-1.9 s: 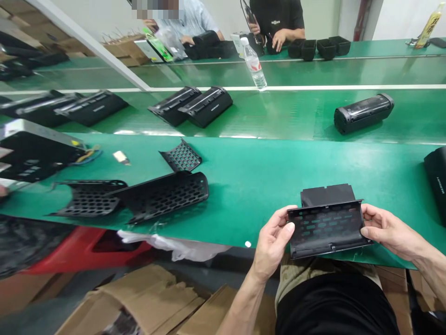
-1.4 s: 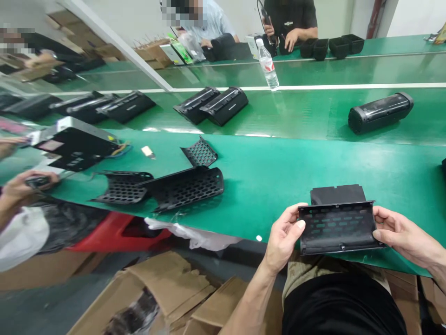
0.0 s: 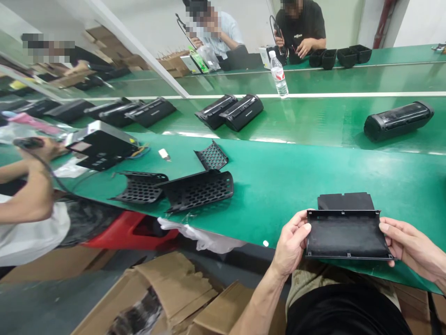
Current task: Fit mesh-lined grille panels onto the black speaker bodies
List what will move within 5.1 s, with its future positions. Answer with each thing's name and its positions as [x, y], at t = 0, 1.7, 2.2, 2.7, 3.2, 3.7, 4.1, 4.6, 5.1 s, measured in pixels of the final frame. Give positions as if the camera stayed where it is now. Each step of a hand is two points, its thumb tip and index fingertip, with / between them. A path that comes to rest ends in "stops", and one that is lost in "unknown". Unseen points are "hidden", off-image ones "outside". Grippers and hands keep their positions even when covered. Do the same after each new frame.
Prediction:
mesh-lined black grille panel: [346, 234] hidden [263, 224] [266, 248] [275, 249] [290, 238] [302, 229] [325, 205] [346, 182]
black speaker body: [399, 121] hidden hidden [325, 202] [321, 205] [323, 196] [320, 184] [335, 202] [354, 166]

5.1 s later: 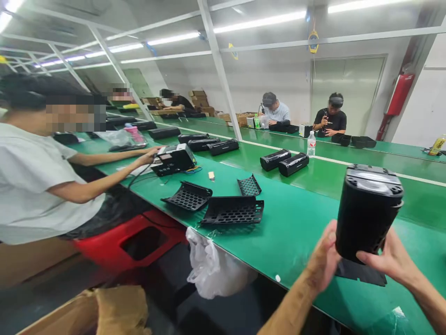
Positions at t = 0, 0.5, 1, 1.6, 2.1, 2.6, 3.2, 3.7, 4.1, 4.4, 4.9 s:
mesh-lined black grille panel: [362, 219] hidden hidden hidden [356, 234] [358, 238] [376, 188] [409, 183] stops
black speaker body: [367, 212] [360, 238] [360, 237] [352, 233] [354, 246] [358, 249] [374, 195] [408, 190] stops
black mesh sheet: [361, 273] [361, 273] [361, 273] [361, 273] [361, 273] [361, 273] [361, 273] [361, 273] [356, 261] stops
left hand: [326, 231]/[334, 214] [332, 256]/[316, 206] [327, 250]/[316, 209] [321, 240]/[312, 207] [327, 215]/[328, 220] [331, 229]/[324, 212] [336, 215]/[334, 211] [333, 273]/[338, 270] [333, 274]/[338, 273] [336, 276]/[338, 275] [335, 270]/[340, 263]
right hand: [356, 249]/[363, 208] [388, 264]/[392, 213] [389, 262]/[388, 221] [382, 253]/[379, 218] [377, 230]/[372, 227] [382, 238]/[375, 235] [393, 191]/[388, 199] [388, 202]/[396, 217] [349, 259]/[351, 268] [350, 256]/[355, 268] [348, 262]/[355, 268]

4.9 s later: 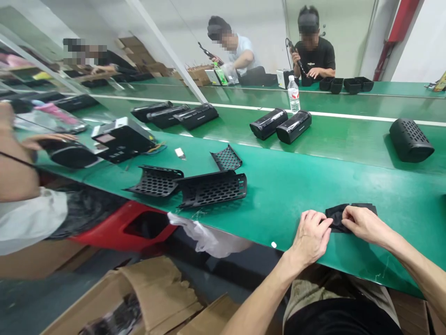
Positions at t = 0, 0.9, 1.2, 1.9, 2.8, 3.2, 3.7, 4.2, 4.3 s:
black perforated grille panel: [212, 190] [212, 190] [215, 196] [314, 182] [348, 189] [344, 190] [350, 195] [351, 215] [351, 216]
black mesh sheet: [347, 217] hidden hidden hidden [350, 185] [343, 192] [350, 199] [350, 217] [350, 218]
left hand: [328, 229]/[333, 222] [321, 229]/[318, 214] [219, 191]/[217, 185] [332, 198]/[331, 200] [342, 179]/[340, 181] [332, 179]/[334, 170] [332, 176]/[325, 183] [329, 197]/[323, 201] [329, 198]/[323, 202]

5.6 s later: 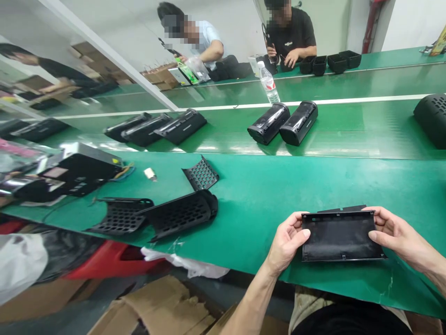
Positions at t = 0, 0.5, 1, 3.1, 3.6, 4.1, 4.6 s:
black speaker body: [299, 123] [299, 123] [299, 123] [299, 123] [320, 148] [343, 177] [367, 207]
black perforated grille panel: [341, 236] [339, 237] [339, 237] [250, 272] [274, 263] [285, 261] [298, 277]
black mesh sheet: [341, 238] [339, 239] [339, 239] [251, 273] [276, 264] [287, 261] [304, 266]
left hand: [310, 231]/[310, 217] [307, 230]/[310, 215] [309, 233]/[311, 215] [213, 276]/[260, 233] [242, 260]/[282, 230] [251, 258]/[307, 239] [279, 277]/[320, 229]
right hand: [368, 229]/[360, 214] [370, 237]/[362, 216] [360, 241]/[362, 202] unknown

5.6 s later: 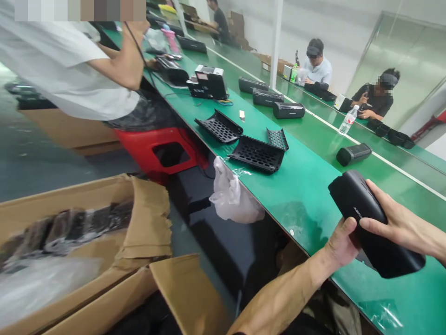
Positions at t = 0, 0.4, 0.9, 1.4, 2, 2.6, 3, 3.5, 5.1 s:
black speaker body: [376, 224] [375, 209] [405, 228] [394, 223] [425, 237] [397, 233] [384, 248] [391, 237] outside
black perforated grille panel: [359, 237] hidden hidden hidden outside [437, 251] [411, 239] [399, 240] outside
left hand: [355, 222]/[371, 211] [361, 214]/[367, 199] [368, 227]/[368, 167] [366, 199]/[376, 193] [371, 242]/[366, 188] [364, 209]/[353, 191] [357, 214]/[347, 202] [361, 223]/[354, 201] [340, 239]/[341, 231]
right hand: [363, 217]/[367, 181] [377, 245]/[422, 216] [420, 260]/outside [398, 239]/[433, 201] [440, 280]/outside [417, 240]/[396, 229] [404, 248]/[389, 239] [408, 256]/[398, 241] [382, 230]/[388, 246]

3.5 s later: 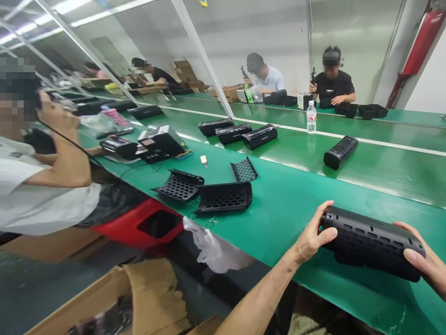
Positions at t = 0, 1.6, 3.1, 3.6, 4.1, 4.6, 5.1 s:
black speaker body: [373, 237] [437, 168] stops
black perforated grille panel: [371, 249] [443, 161] stops
black perforated grille panel: [244, 170] [244, 170] [244, 170] [244, 170] [278, 165] [350, 205] [350, 205]
black mesh sheet: [352, 262] [352, 262] [435, 224] [423, 225] [408, 227] [392, 240] [354, 238]
left hand: [337, 234]/[333, 204] [336, 247]/[335, 238] [333, 247]/[337, 235] [303, 198]/[301, 195] [285, 178]/[284, 171] [382, 244]/[384, 232] [358, 219]/[352, 223]
right hand: [405, 244]/[396, 225] [373, 222]/[386, 235] outside unknown

